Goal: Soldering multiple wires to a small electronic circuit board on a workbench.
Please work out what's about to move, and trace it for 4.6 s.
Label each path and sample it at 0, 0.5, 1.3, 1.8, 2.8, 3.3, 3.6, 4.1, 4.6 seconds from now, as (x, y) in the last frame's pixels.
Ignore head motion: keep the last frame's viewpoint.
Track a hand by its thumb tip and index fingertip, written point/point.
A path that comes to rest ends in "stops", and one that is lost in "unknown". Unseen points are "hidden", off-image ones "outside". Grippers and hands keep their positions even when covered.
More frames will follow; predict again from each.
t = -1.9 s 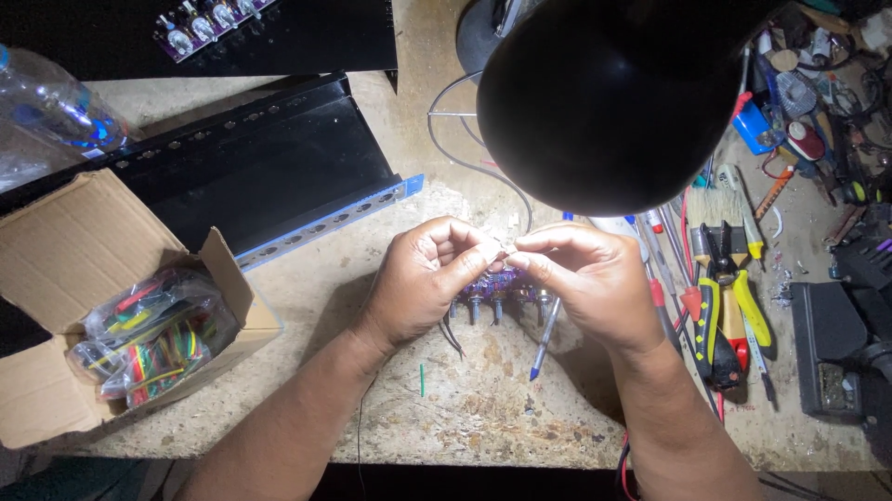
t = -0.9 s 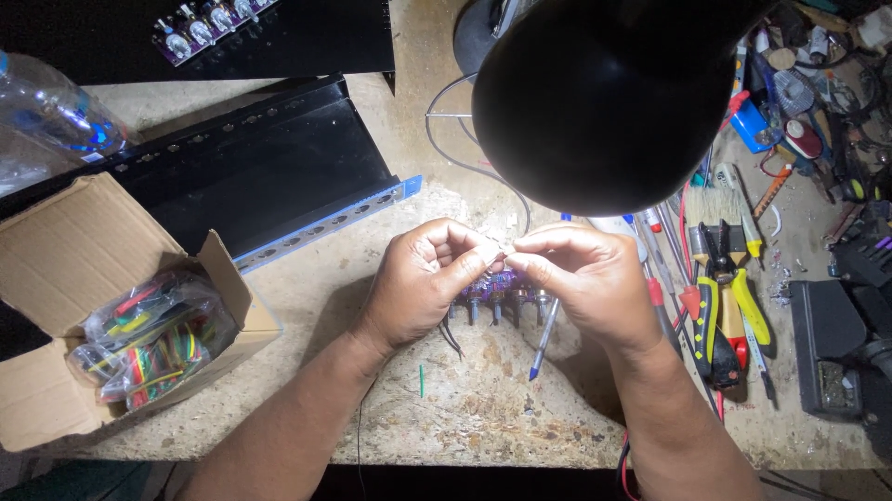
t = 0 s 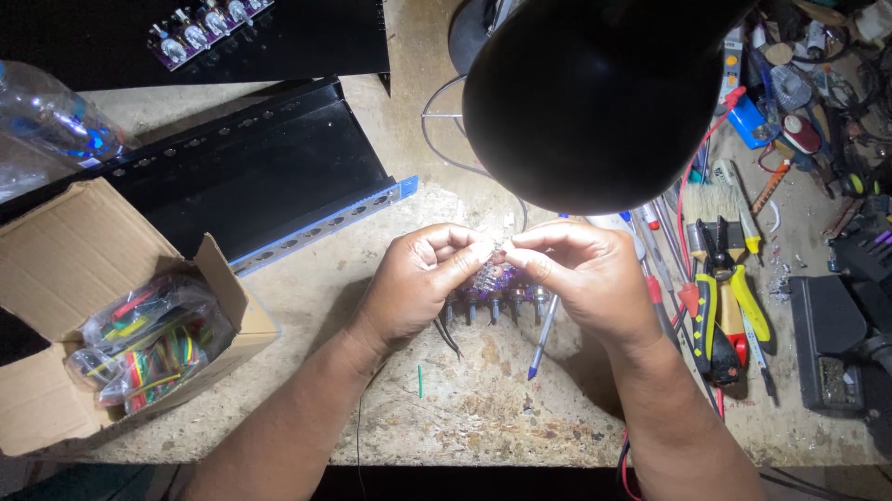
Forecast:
strip of metal crimp terminals: (489, 267) (490, 267) (481, 262) (502, 301) (493, 382) (491, 384) (497, 386) (490, 377) (494, 389)
left hand: (486, 244)/(493, 245) (488, 241)/(494, 241) (476, 238)/(475, 240) (491, 287)/(495, 279) (478, 373)/(485, 372) (476, 366)/(481, 367) (487, 377)/(489, 374) (457, 363)/(464, 363) (490, 382)/(476, 360)
right hand: (509, 262)/(511, 242) (510, 261)/(511, 241) (540, 309)/(533, 305) (552, 376)/(542, 365) (498, 407)/(499, 380) (500, 418)/(503, 394) (501, 422)/(508, 393) (517, 405)/(520, 390) (499, 404)/(502, 390)

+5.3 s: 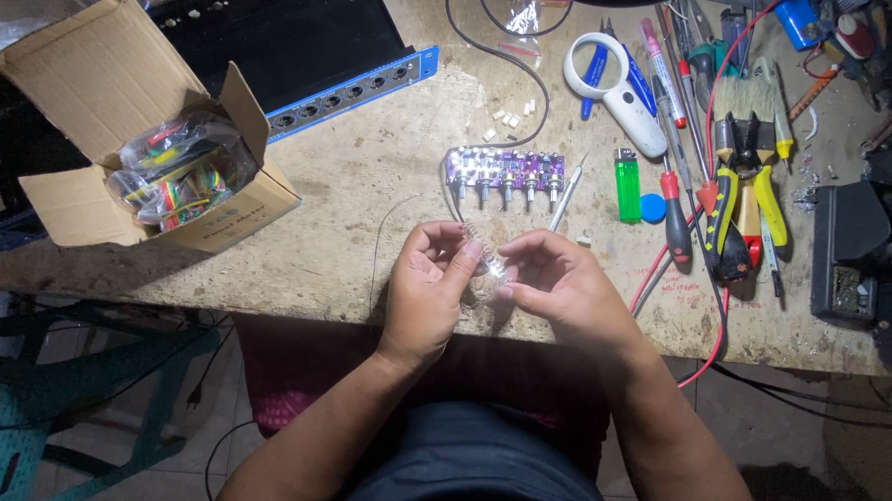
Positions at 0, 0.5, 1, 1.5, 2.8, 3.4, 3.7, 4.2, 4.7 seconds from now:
strip of metal crimp terminals: (485, 253) (488, 256) (460, 267) (461, 265) (461, 263) (484, 249) (488, 247) (473, 245) (477, 247)
left hand: (472, 241)/(461, 230) (472, 253)/(460, 244) (464, 259)/(444, 235) (454, 259)/(430, 236) (470, 261)/(442, 220) (479, 245)/(469, 225) (477, 240)/(467, 221) (378, 221)/(379, 198) (387, 213)/(383, 198)
right hand: (490, 299)/(492, 254) (499, 286)/(493, 259) (492, 279)/(500, 254) (491, 290)/(498, 245) (493, 296)/(495, 262) (508, 269)/(512, 241) (517, 272)/(522, 246) (503, 263)/(516, 239) (513, 265)/(524, 243)

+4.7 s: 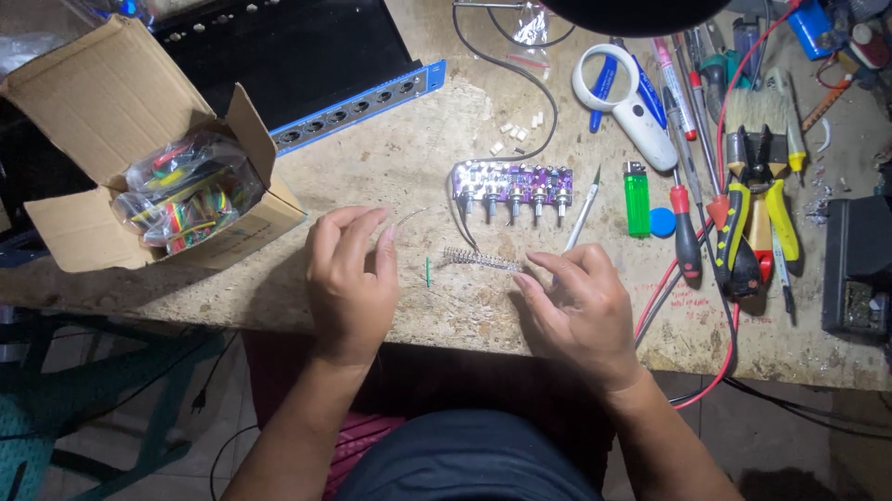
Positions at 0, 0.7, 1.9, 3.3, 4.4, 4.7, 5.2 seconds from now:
strip of metal crimp terminals: (482, 260) (488, 260) (486, 258) (497, 240) stops
thin black cable: (548, 138) (552, 142) (465, 201) (482, 198) stops
left hand: (391, 227)/(387, 212) (466, 210)/(469, 220) (493, 290)/(495, 281) (500, 284)/(494, 287) (504, 287)/(499, 286) (510, 294)/(506, 291) (510, 302)/(504, 298)
right hand: (519, 278)/(530, 256) (524, 279)/(543, 254) (521, 284)/(530, 263) (519, 293)/(524, 267) (526, 288)/(534, 261) (528, 302)/(536, 265) (520, 315)/(520, 294)

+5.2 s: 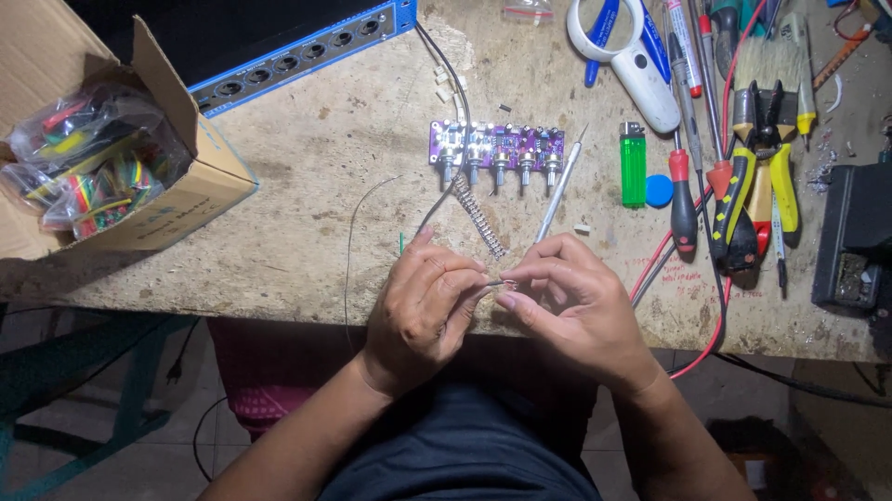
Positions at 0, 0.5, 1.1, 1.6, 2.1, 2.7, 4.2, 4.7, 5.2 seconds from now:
thin black cable: (460, 170) (460, 171) (461, 169) (461, 171) (463, 171) (465, 172) (414, 58) (383, 113) (444, 113)
left hand: (491, 287)/(485, 282) (489, 288)/(483, 281) (490, 289)/(485, 279) (480, 302)/(480, 299) (472, 309)/(481, 297) (475, 302)/(482, 292) (283, 134)/(290, 153) (395, 262)/(413, 258) (470, 265)/(467, 261)
right hand: (501, 298)/(503, 276) (506, 296)/(504, 271) (506, 296)/(506, 276) (502, 302)/(500, 303) (499, 297)/(496, 301) (501, 297)/(491, 298) outside unknown

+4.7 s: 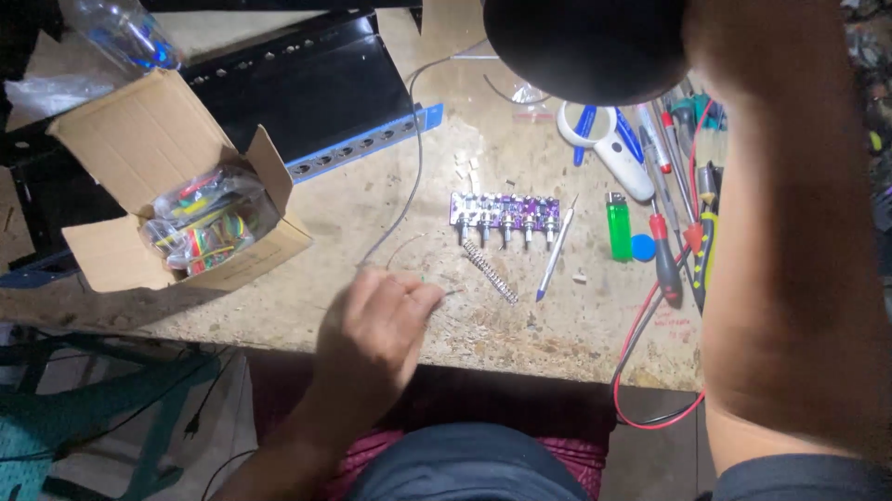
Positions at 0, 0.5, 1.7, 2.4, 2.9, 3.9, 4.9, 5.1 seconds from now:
strip of metal crimp terminals: (489, 271) (489, 271) (489, 271) (484, 233) stops
thin black cable: (415, 184) (459, 184) (485, 192) (477, 200) stops
purple circuit board with five knobs: (505, 213) (505, 213) (506, 161) stops
black desk lamp: (607, 26) (623, 55) (662, 100) (662, 100) (662, 100) hidden hidden hidden
left hand: (420, 295)/(435, 291) (480, 304)/(478, 301) (486, 276)/(479, 271) (471, 280)/(465, 277) (475, 277)/(470, 278) stops

